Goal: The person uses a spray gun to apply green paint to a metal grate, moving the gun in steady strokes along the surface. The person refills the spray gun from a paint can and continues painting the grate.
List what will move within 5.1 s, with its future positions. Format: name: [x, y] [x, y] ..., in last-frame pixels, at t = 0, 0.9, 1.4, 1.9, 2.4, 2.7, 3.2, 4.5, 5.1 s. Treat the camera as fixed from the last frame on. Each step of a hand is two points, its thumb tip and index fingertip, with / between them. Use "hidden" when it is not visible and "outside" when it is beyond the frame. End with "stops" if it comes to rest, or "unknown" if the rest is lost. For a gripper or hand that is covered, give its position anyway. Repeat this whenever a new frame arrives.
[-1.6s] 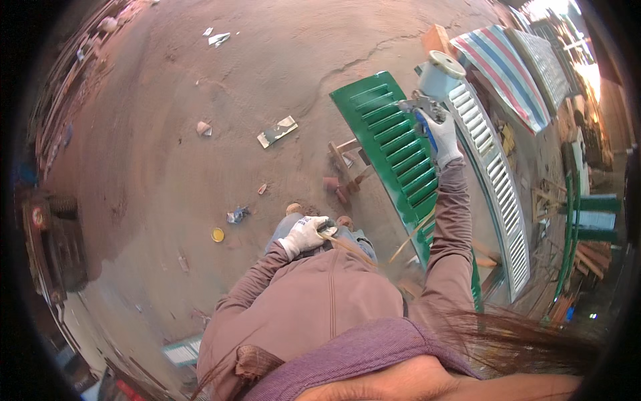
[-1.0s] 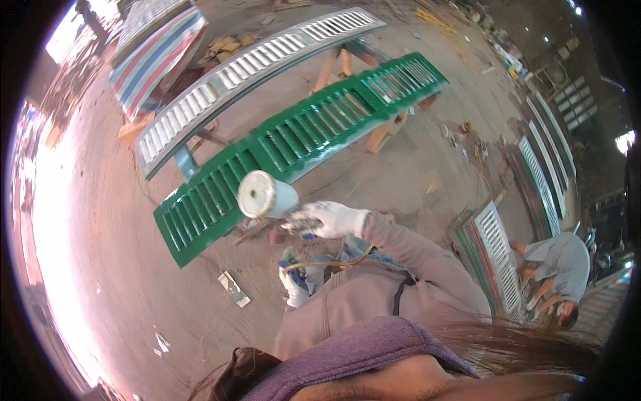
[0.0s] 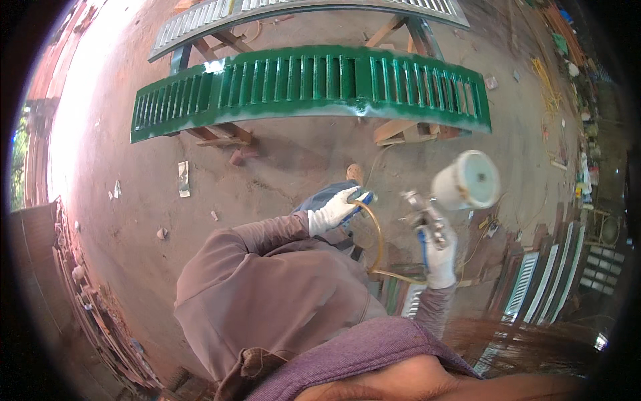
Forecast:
spray gun with white paint cup: [441, 203] [462, 41] [459, 51] [477, 73] [483, 50] [496, 74] [491, 60] [519, 69] [521, 82]
yellow air hose: [379, 229] [460, 189] [466, 195] [464, 201] [469, 189] [475, 183] [481, 181] [492, 178] [493, 176]
left hand: [363, 198]/[369, 195] [440, 181]/[435, 189] [449, 194]/[445, 200] [443, 200]/[441, 208] [449, 194]/[445, 197] [459, 189]/[455, 193] [465, 189]/[463, 194] [478, 184]/[474, 189] [479, 185]/[473, 188]
right hand: [421, 228]/[424, 205] [462, 62]/[456, 47] [461, 71]/[450, 60] [484, 93]/[470, 81] [483, 70]/[476, 56] [502, 93]/[490, 81] [493, 78]/[486, 66] [518, 87]/[512, 74] [525, 98]/[518, 87]

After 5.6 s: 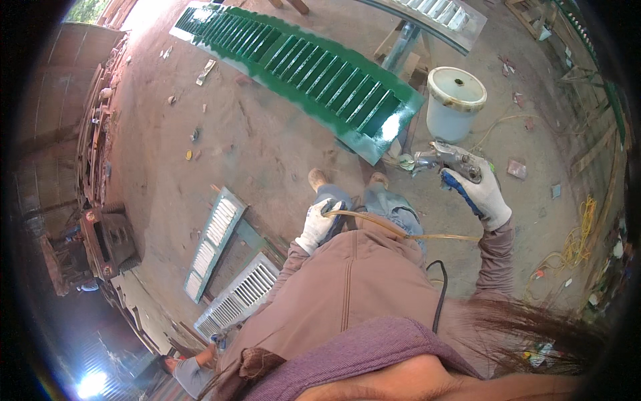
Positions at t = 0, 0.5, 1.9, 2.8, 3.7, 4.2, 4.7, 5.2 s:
spray gun with white paint cup: [449, 138] [489, 128] [367, 136] [275, 150] [280, 164] [220, 90] [231, 158] [202, 66]
yellow air hose: [373, 220] [375, 230] [259, 219] [219, 205] [206, 180] [190, 170] [183, 163] [179, 154]
left hand: [340, 207]/[334, 205] [347, 212]/[339, 214] [230, 208]/[232, 208] [210, 177]/[214, 173] [199, 162]/[203, 157] [184, 153]/[187, 152] [178, 147]/[181, 145] [172, 141]/[177, 139]
right hand: [445, 174]/[437, 150] [473, 157]/[478, 137] [345, 147]/[360, 135] [260, 163]/[273, 156] [265, 164]/[279, 158] [210, 105]/[218, 99] [226, 148]/[239, 149] [196, 79]/[203, 73]

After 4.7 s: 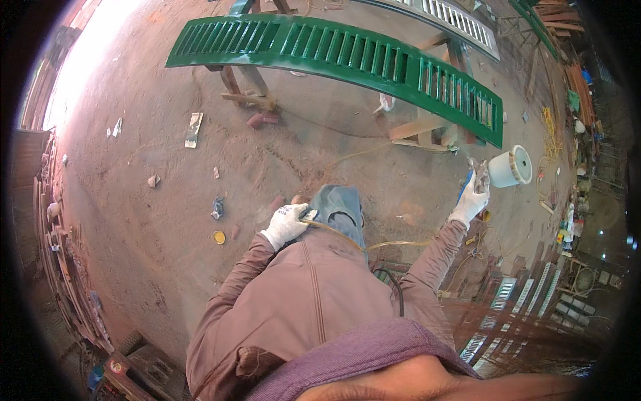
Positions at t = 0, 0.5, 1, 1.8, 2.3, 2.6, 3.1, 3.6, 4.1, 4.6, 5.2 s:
spray gun with white paint cup: [492, 173] [386, 86] [377, 85] [307, 68] [399, 113] [435, 137] [283, 64] [172, 49] [246, 75] [179, 88] [224, 119]
yellow air hose: [339, 233] [315, 226] [280, 205] [242, 199] [242, 196] [244, 197] [201, 193] [172, 196] [170, 182] [182, 205] [221, 189]
left hand: [314, 217]/[307, 215] [288, 215]/[282, 212] [253, 194]/[248, 199] [218, 182]/[218, 185] [220, 180]/[221, 178] [223, 181]/[224, 179] [181, 178]/[184, 180] [158, 177]/[162, 180] [159, 163]/[164, 167] [171, 181]/[177, 184] [217, 167]/[221, 169]
right hand: [474, 170]/[481, 166] [371, 105]/[378, 96] [367, 95]/[371, 87] [293, 90]/[299, 84] [376, 118]/[387, 113] [409, 133]/[423, 134] [266, 85]/[277, 78] [163, 64]/[172, 56] [233, 83]/[245, 76] [168, 107]/[179, 91] [214, 132]/[222, 119]

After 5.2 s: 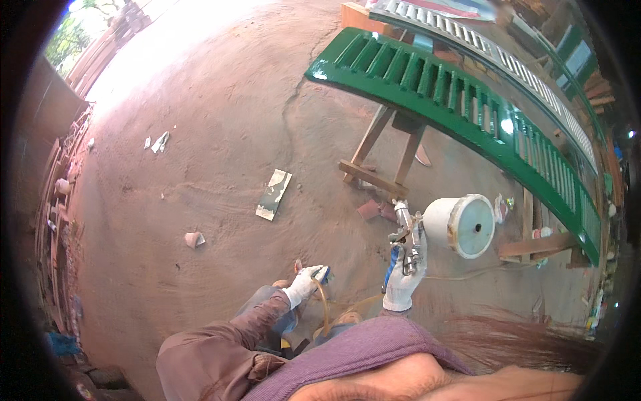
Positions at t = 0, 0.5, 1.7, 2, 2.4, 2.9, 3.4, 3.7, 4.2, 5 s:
spray gun with white paint cup: [427, 227] [387, 177] [376, 209] [399, 205] [478, 276] [498, 312] [485, 278] [517, 305] [527, 324] [471, 265]
yellow air hose: [324, 303] [330, 263] [319, 277] [320, 275] [330, 284] [351, 283] [347, 283] [357, 286] [368, 282] [355, 294]
left hand: [326, 270]/[329, 273] [332, 241]/[336, 241] [332, 247]/[339, 250] [337, 244]/[345, 249] [343, 250]/[346, 252] [345, 254]/[345, 254] [348, 257]/[347, 258] [352, 261]/[349, 262] [355, 266]/[350, 267] [350, 279]/[347, 277]
right hand: [398, 243]/[418, 224] [357, 193]/[369, 178] [348, 223]/[363, 211] [369, 218]/[386, 203] [454, 272]/[471, 268] [484, 298]/[496, 301] [461, 280]/[480, 273] [503, 300]/[513, 296] [519, 312]/[527, 312] [447, 267]/[461, 261]

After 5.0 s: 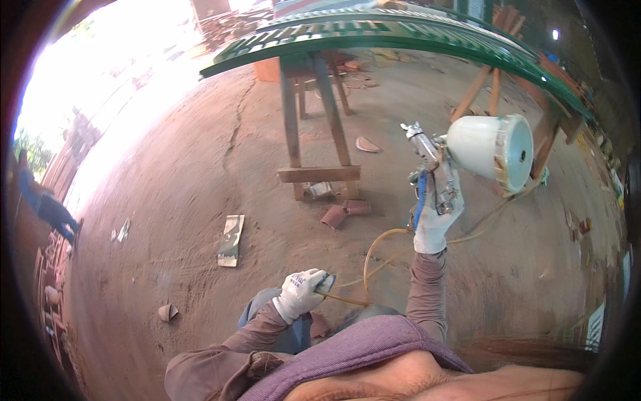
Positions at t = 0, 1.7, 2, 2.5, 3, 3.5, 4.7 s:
spray gun with white paint cup: [451, 150] [584, 206] hidden [619, 144] [590, 155] [573, 140] [588, 177]
yellow air hose: [347, 300] [277, 383] [413, 373] [542, 276] [485, 219] [530, 236] [534, 236]
left hand: [330, 283]/[326, 283] [295, 329]/[291, 335] [407, 287]/[399, 293] [530, 228]/[523, 235] [516, 229]/[513, 226] [528, 215]/[524, 217] [531, 213]/[529, 214]
right hand: [425, 176]/[436, 156] [566, 222]/[576, 191] unknown

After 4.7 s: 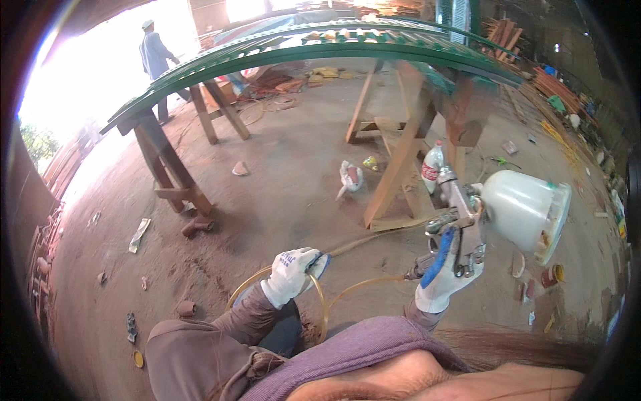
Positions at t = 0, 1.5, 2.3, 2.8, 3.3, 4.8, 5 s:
spray gun with white paint cup: [485, 206] [587, 241] [596, 190] [577, 209] [532, 152] outside outside
yellow air hose: [322, 297] [344, 305] [363, 313] [366, 309] [357, 305] [34, 180] [36, 135]
left hand: [324, 261]/[318, 262] [347, 266]/[342, 267] [353, 272]/[347, 274] [358, 281]/[350, 284] [354, 281]/[346, 286] unknown
right hand: [451, 230]/[466, 213] [555, 267]/[564, 252] [572, 243]/[588, 227] [552, 248]/[566, 238] [530, 179]/[541, 170] outside outside

